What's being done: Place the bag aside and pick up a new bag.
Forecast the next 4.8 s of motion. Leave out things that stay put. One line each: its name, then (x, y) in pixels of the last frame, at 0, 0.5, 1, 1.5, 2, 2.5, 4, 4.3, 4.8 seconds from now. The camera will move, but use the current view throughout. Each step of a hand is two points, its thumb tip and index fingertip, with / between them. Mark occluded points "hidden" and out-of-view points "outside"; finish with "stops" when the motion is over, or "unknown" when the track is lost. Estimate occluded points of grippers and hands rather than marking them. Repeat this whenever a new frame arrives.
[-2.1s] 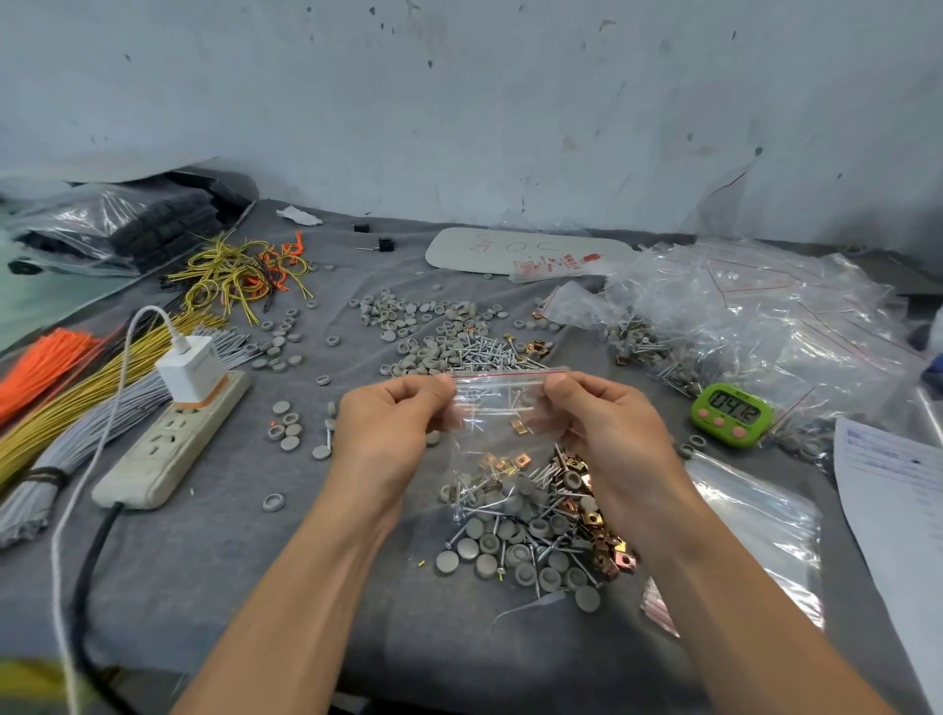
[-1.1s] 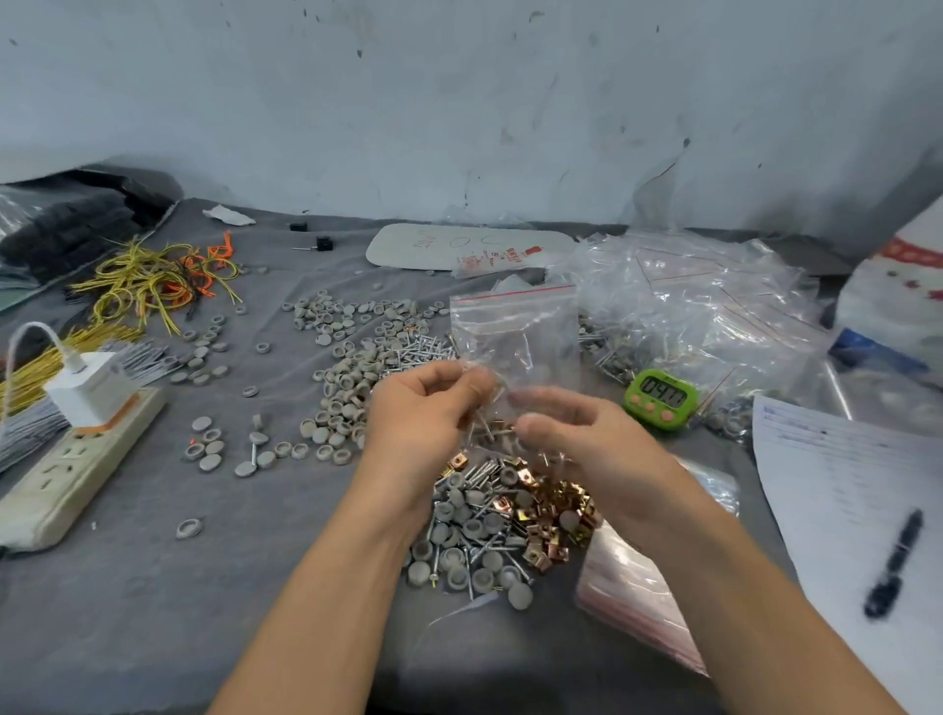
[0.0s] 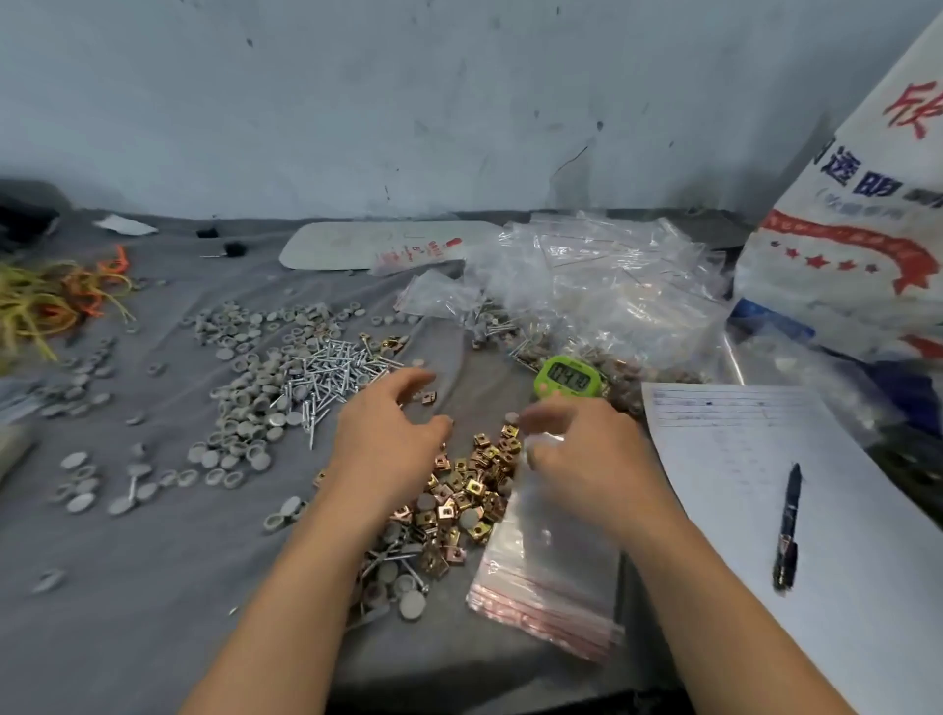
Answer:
clear zip bag with red seal: hidden (546, 544) (556, 514) (513, 475) (356, 384) (319, 407) (317, 474) (316, 485) (338, 455)
left hand: (445, 416)/(434, 367) (476, 460)/(489, 445) (513, 476)/(476, 403) (473, 462)/(487, 457) (335, 401)/(336, 402) (322, 405)/(323, 417) (342, 443)/(328, 476) (340, 453)/(336, 470) (350, 473)/(347, 484)
right hand: (533, 444)/(511, 415) (519, 514)/(519, 439) (559, 428)/(544, 415) (537, 412)/(523, 406) (498, 479)/(472, 458) (425, 418)/(400, 396) (347, 462)/(337, 486) (341, 440)/(330, 483) (364, 466)/(350, 507)

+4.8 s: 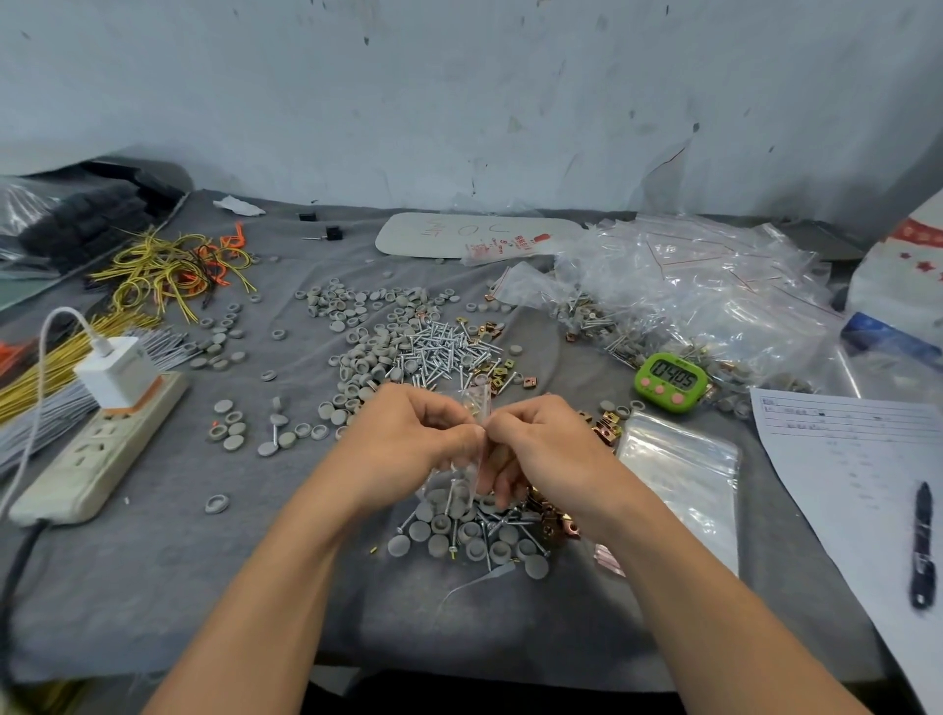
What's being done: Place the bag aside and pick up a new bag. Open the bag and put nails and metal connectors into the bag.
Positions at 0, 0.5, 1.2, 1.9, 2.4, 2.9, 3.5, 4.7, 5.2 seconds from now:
clear zip bag with red seal: (474, 420) (448, 385) (473, 400) (470, 392) (446, 390) (398, 354) (382, 376) (266, 429) (300, 423)
left hand: (483, 438)/(485, 447) (474, 439)/(486, 437) (478, 439)/(470, 457) (477, 412)/(451, 381) (426, 404)/(431, 386) (456, 426)/(465, 358) (425, 469)/(462, 366) (280, 444)/(286, 378) (311, 438)/(302, 374)
right hand: (493, 434)/(480, 470) (474, 408)/(468, 451) (488, 416)/(494, 456) (505, 397)/(505, 437) (455, 401)/(462, 402) (442, 416)/(435, 388) (445, 419)/(418, 416) (400, 424)/(374, 401) (385, 433)/(371, 421)

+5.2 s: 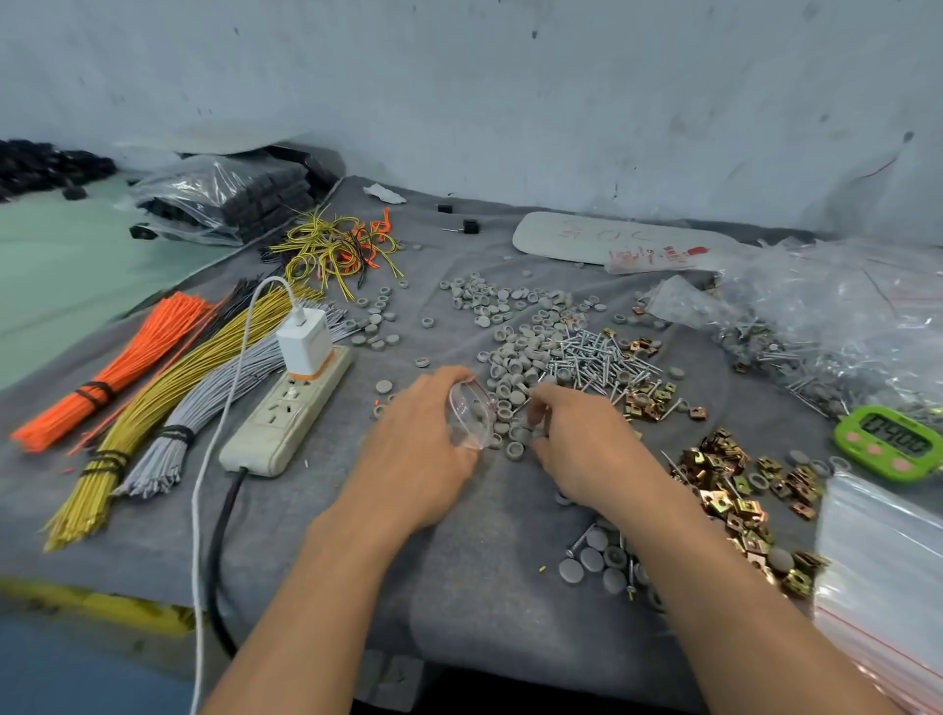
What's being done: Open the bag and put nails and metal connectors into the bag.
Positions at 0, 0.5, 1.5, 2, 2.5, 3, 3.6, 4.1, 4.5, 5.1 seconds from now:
clear zip bag with red seal: (466, 417) (496, 429) (478, 411) (529, 408) (529, 425) (472, 416) (496, 438) (491, 417) (465, 380) (507, 429)
left hand: (475, 434)/(473, 368) (529, 454)/(513, 396) (503, 363)/(511, 357) (550, 447)/(560, 393) (534, 471)/(554, 402) (484, 428)/(467, 387) (507, 449)/(489, 418) (517, 429)/(495, 407) (508, 399)/(468, 349) (527, 446)/(523, 401)
right hand: (540, 441)/(529, 426) (502, 407)/(495, 411) (545, 360)/(530, 352) (515, 422)/(507, 441) (520, 465)/(487, 485) (535, 434)/(504, 406) (518, 423)/(508, 417) (525, 390)/(514, 379) (516, 467)/(495, 463) (508, 419)/(497, 413)

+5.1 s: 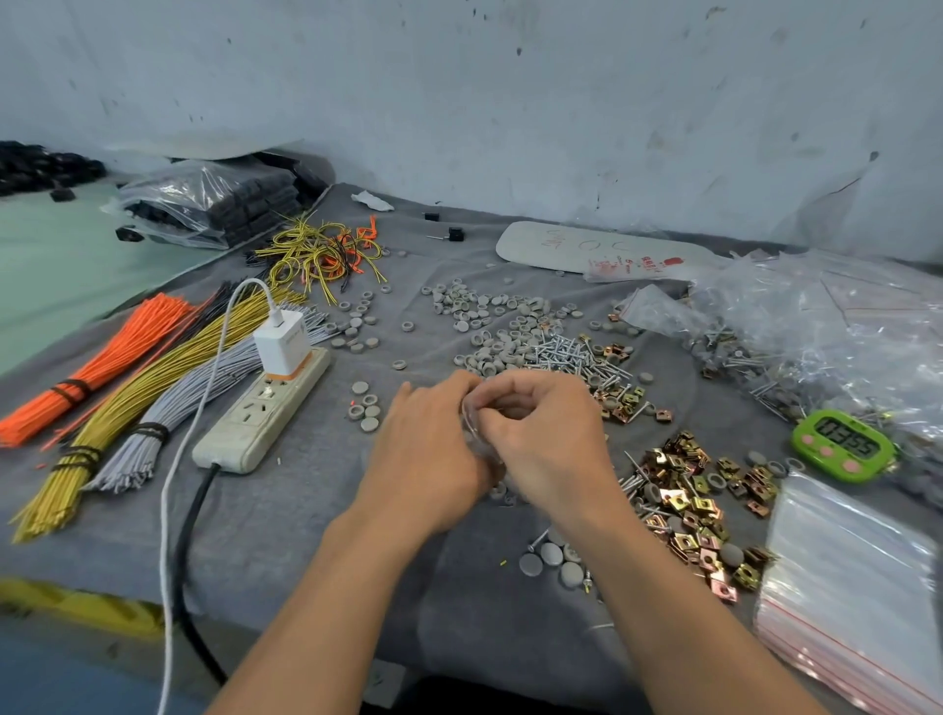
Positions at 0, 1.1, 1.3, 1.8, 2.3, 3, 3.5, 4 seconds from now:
clear zip bag with red seal: (474, 427) (447, 422) (457, 431) (463, 418) (464, 410) (447, 410) (440, 426) (499, 422)
left hand: (493, 444)/(490, 401) (462, 424)/(448, 393) (463, 435)/(459, 397) (486, 433)/(484, 422) (493, 422)/(490, 395) (488, 393)/(477, 364) (429, 344)/(458, 348) (511, 456)/(531, 335)
right hand: (475, 418)/(463, 412) (504, 429)/(482, 407) (507, 410)/(488, 395) (504, 396)/(497, 372) (490, 415)/(481, 406) (520, 428)/(507, 429) (521, 463)/(514, 465) (479, 435)/(460, 415)

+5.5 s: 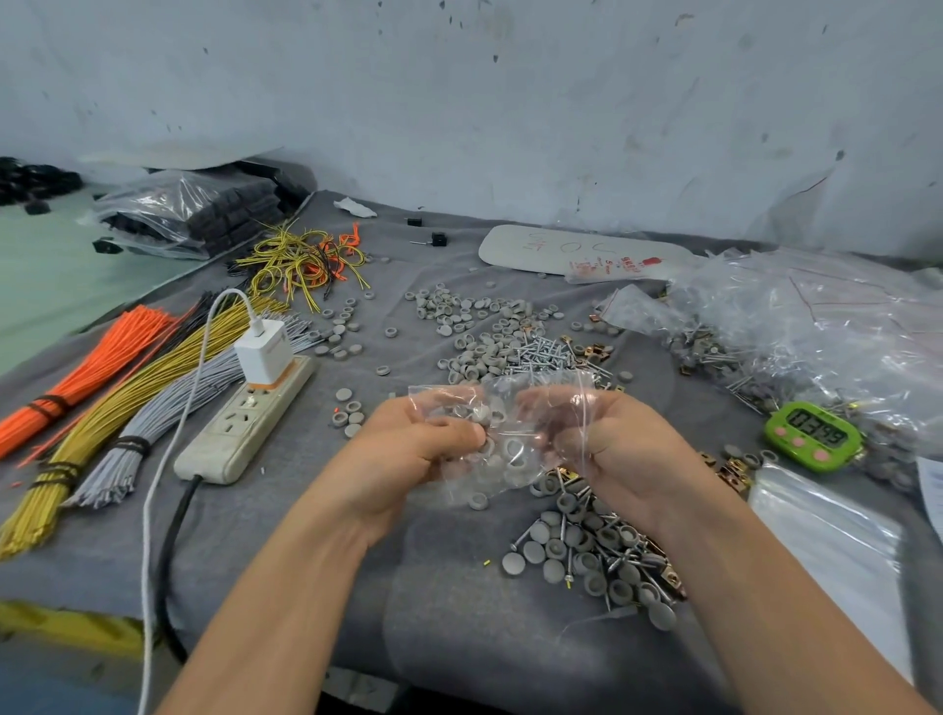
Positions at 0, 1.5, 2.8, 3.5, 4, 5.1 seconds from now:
clear zip bag with red seal: (501, 439) (400, 354) (501, 419) (517, 415) (434, 368) (560, 405)
left hand: (483, 441)/(485, 405) (443, 368)/(410, 326) (514, 460)/(503, 396) (541, 448)/(522, 399) (477, 365)/(465, 340) (587, 435)/(574, 383)
right hand: (561, 471)/(516, 416) (592, 448)/(560, 438) (588, 467)/(574, 471) (552, 389)/(538, 371) (569, 433)/(562, 437) (607, 359)/(594, 359)

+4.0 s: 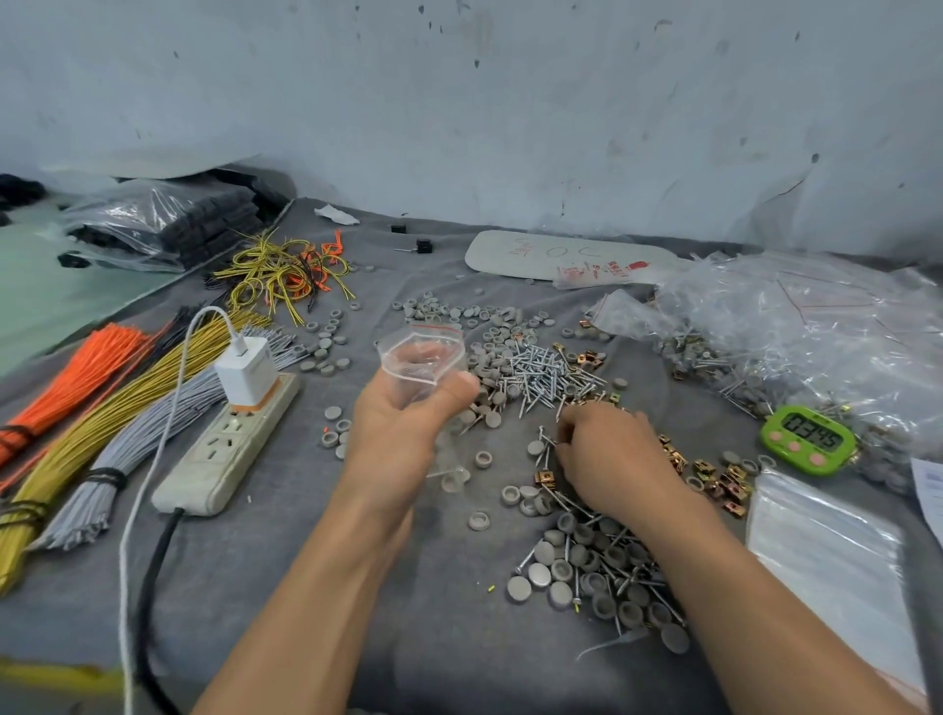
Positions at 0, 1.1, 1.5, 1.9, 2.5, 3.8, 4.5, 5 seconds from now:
clear zip bag with red seal: (430, 386) (561, 421) (491, 389) (501, 395) (506, 397) (436, 374) (550, 456) (513, 417)
left hand: (475, 382)/(461, 356) (590, 451)/(574, 397) (538, 407)/(516, 362) (542, 419)/(526, 369) (538, 429)/(536, 378) (471, 380)/(436, 319) (565, 478)/(578, 419) (526, 435)/(533, 397)
right hand: (567, 445)/(560, 450) (608, 373)/(596, 373) (569, 448)/(556, 434) (587, 465)/(572, 463) (607, 411)/(582, 399) (603, 488)/(566, 480) (561, 462)/(557, 466) (576, 465)/(569, 467)

